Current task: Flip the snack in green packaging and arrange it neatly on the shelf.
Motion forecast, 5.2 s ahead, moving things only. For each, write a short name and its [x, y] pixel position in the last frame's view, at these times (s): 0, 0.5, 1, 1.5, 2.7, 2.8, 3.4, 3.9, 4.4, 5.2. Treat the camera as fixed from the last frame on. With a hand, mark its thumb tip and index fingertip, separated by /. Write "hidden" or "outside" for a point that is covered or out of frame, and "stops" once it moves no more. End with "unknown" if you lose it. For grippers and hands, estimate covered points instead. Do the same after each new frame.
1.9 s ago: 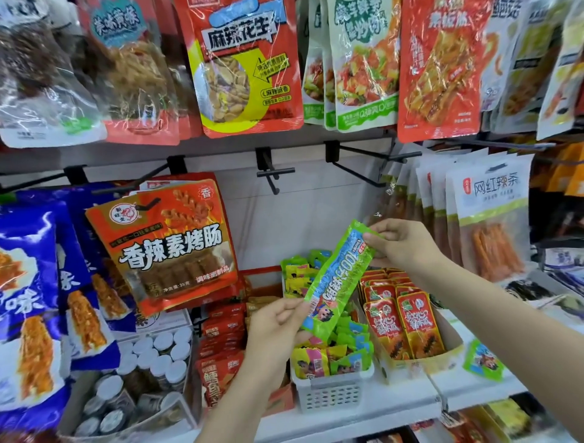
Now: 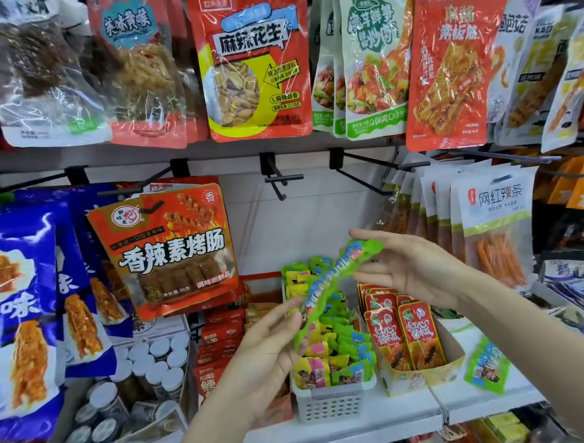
green sausage snack packet: [332, 283] [374, 245] [349, 251] [334, 271] [326, 271] [327, 270] [318, 264] [320, 264] [320, 264] hidden
left hand: [304, 322]/[313, 306] [305, 283]/[303, 269] [331, 300]/[320, 291] [328, 298]/[316, 287] [309, 278]/[308, 274] [312, 280]/[309, 276] [286, 281]/[285, 283] [284, 283]/[283, 284] [325, 281]/[324, 274] [315, 287]/[318, 285]
right hand: [369, 239]/[348, 235] [388, 235]/[387, 228] [362, 238]/[362, 230] [336, 260]/[335, 250] [329, 272]/[327, 258] [330, 272]/[328, 259] [316, 277]/[318, 270] [334, 278]/[326, 268] [323, 285]/[325, 281] [312, 272]/[317, 269]

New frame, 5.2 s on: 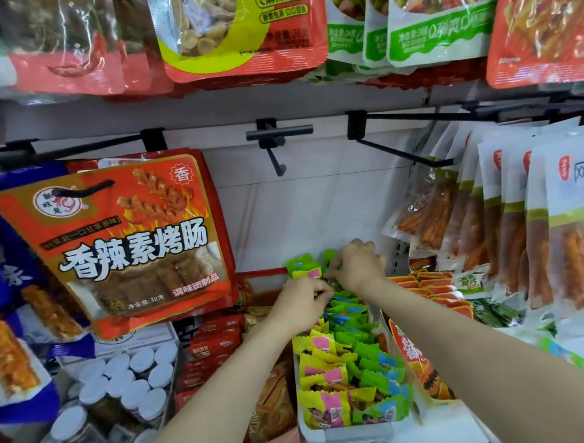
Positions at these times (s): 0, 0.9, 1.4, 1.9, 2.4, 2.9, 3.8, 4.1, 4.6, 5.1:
green sausage snack packet: [332, 267] [376, 257] [372, 290] [369, 280] [386, 275] [379, 278] [376, 286] [412, 231] [378, 236] [340, 274]
left hand: [330, 289]/[332, 286] [360, 293]/[348, 276] [343, 339]/[336, 349] [343, 323]/[332, 341] [356, 329]/[362, 305] [358, 328]/[338, 280] [338, 327]/[328, 300] [328, 273]/[321, 252] [346, 294]/[334, 288] [345, 301]/[335, 291]
right hand: [325, 270]/[331, 266] [407, 208]/[409, 209] [401, 226]/[400, 227] [400, 218]/[398, 219] [423, 196]/[384, 219] [402, 235]/[391, 232] [415, 248]/[408, 234] [439, 221]/[442, 202] [403, 221]/[400, 206] [342, 272]/[342, 255]

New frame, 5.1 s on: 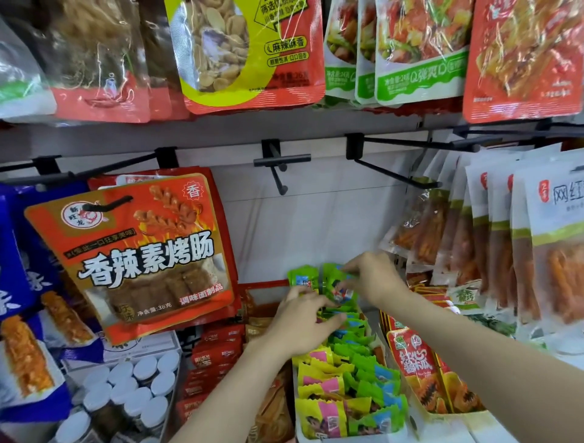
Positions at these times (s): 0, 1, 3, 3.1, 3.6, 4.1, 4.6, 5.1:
green sausage snack packet: hidden hidden [406, 311] [402, 331] [389, 333] [350, 344] [395, 258] [375, 239]
left hand: [343, 312]/[333, 303] [342, 312]/[333, 294] [380, 396]/[381, 357] [380, 397]/[370, 354] [342, 384]/[336, 362] [336, 376]/[336, 341] [315, 305]/[317, 286] [342, 278]/[340, 268]
right hand: [340, 284]/[341, 268] [345, 268]/[347, 267] [445, 220]/[400, 238] [434, 231]/[403, 246] [416, 244]/[404, 250] [416, 244]/[387, 243] [409, 233]/[411, 232] [387, 229]/[392, 220]

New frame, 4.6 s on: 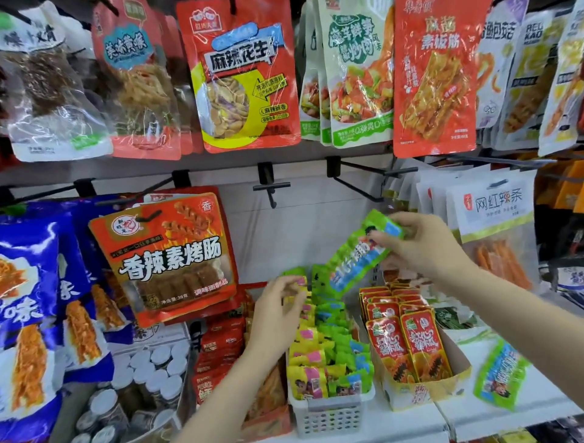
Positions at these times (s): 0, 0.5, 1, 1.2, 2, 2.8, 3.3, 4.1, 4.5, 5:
green sausage snack packet: [361, 254] [350, 241] [332, 258] [321, 263] [319, 277] hidden hidden hidden hidden hidden
green sausage snack packet: hidden hidden hidden hidden hidden [323, 277] [324, 246] [315, 310] [321, 323] [311, 325]
left hand: [302, 294]/[304, 279] [327, 276]/[326, 268] [309, 281]/[308, 281] [310, 277]/[309, 277] [317, 286]/[311, 269] [317, 280]/[312, 274] [312, 277]/[311, 274] [279, 342]/[285, 344] [285, 349]/[296, 358] [292, 381]/[302, 354]
right hand: [370, 234]/[373, 234] [359, 233]/[363, 225] [334, 250]/[334, 243] [320, 252]/[319, 241] [320, 278]/[328, 275] [323, 270]/[330, 270] [334, 228]/[337, 228] [353, 272]/[349, 272] [355, 278]/[353, 278] [347, 270]/[337, 267]

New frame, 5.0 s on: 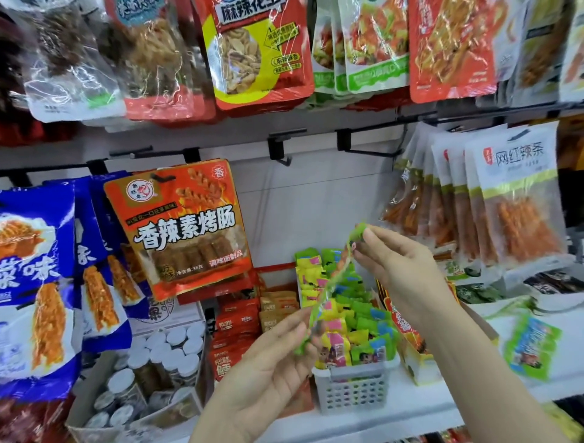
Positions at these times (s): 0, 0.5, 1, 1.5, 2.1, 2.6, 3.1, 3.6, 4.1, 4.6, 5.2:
green sausage snack packet: [332, 285] [335, 280] [342, 278] [362, 283] [366, 222] [354, 211] [335, 247] [327, 251] [327, 249] hidden hidden
yellow and pink sausage snack packet: hidden hidden hidden hidden hidden hidden hidden hidden [356, 262] [379, 239] [376, 289]
left hand: [316, 336]/[324, 316] [322, 329]/[303, 290] unknown
right hand: [366, 230]/[355, 229] [367, 242]/[365, 234] [377, 236]/[369, 226] [403, 217]/[372, 221] [388, 202]/[385, 206] [364, 200]/[365, 202] [329, 243]/[333, 239] [334, 251]/[331, 248] [362, 248]/[362, 250] [414, 194]/[405, 196] [410, 214]/[403, 214]

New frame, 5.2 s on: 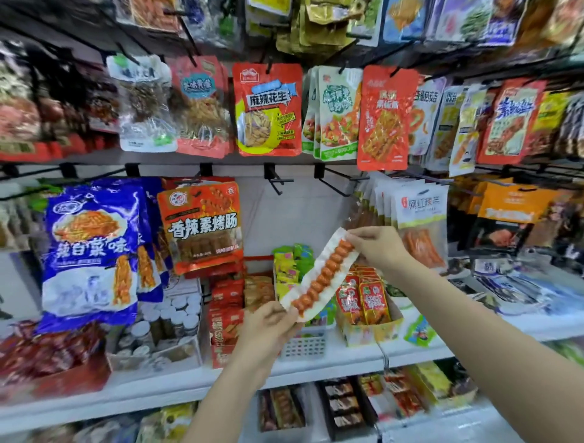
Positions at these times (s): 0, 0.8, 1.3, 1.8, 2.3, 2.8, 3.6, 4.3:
yellow and pink sausage snack packet: [321, 277] [314, 270] [317, 266] [323, 258] [332, 296] [317, 275] [341, 238] [316, 255]
left hand: [296, 310]/[294, 315] [314, 294]/[314, 287] [294, 296]/[300, 292] [309, 302]/[313, 291] [330, 321]/[335, 321] [305, 298]/[311, 299] [324, 262]/[321, 249] [304, 263]/[306, 259]
right hand: [346, 236]/[344, 235] [328, 230]/[323, 231] [335, 231]/[330, 227] [335, 229]/[328, 225] [325, 269]/[325, 261] [331, 239]/[324, 250] [347, 228]/[355, 231] [317, 239]/[325, 244]

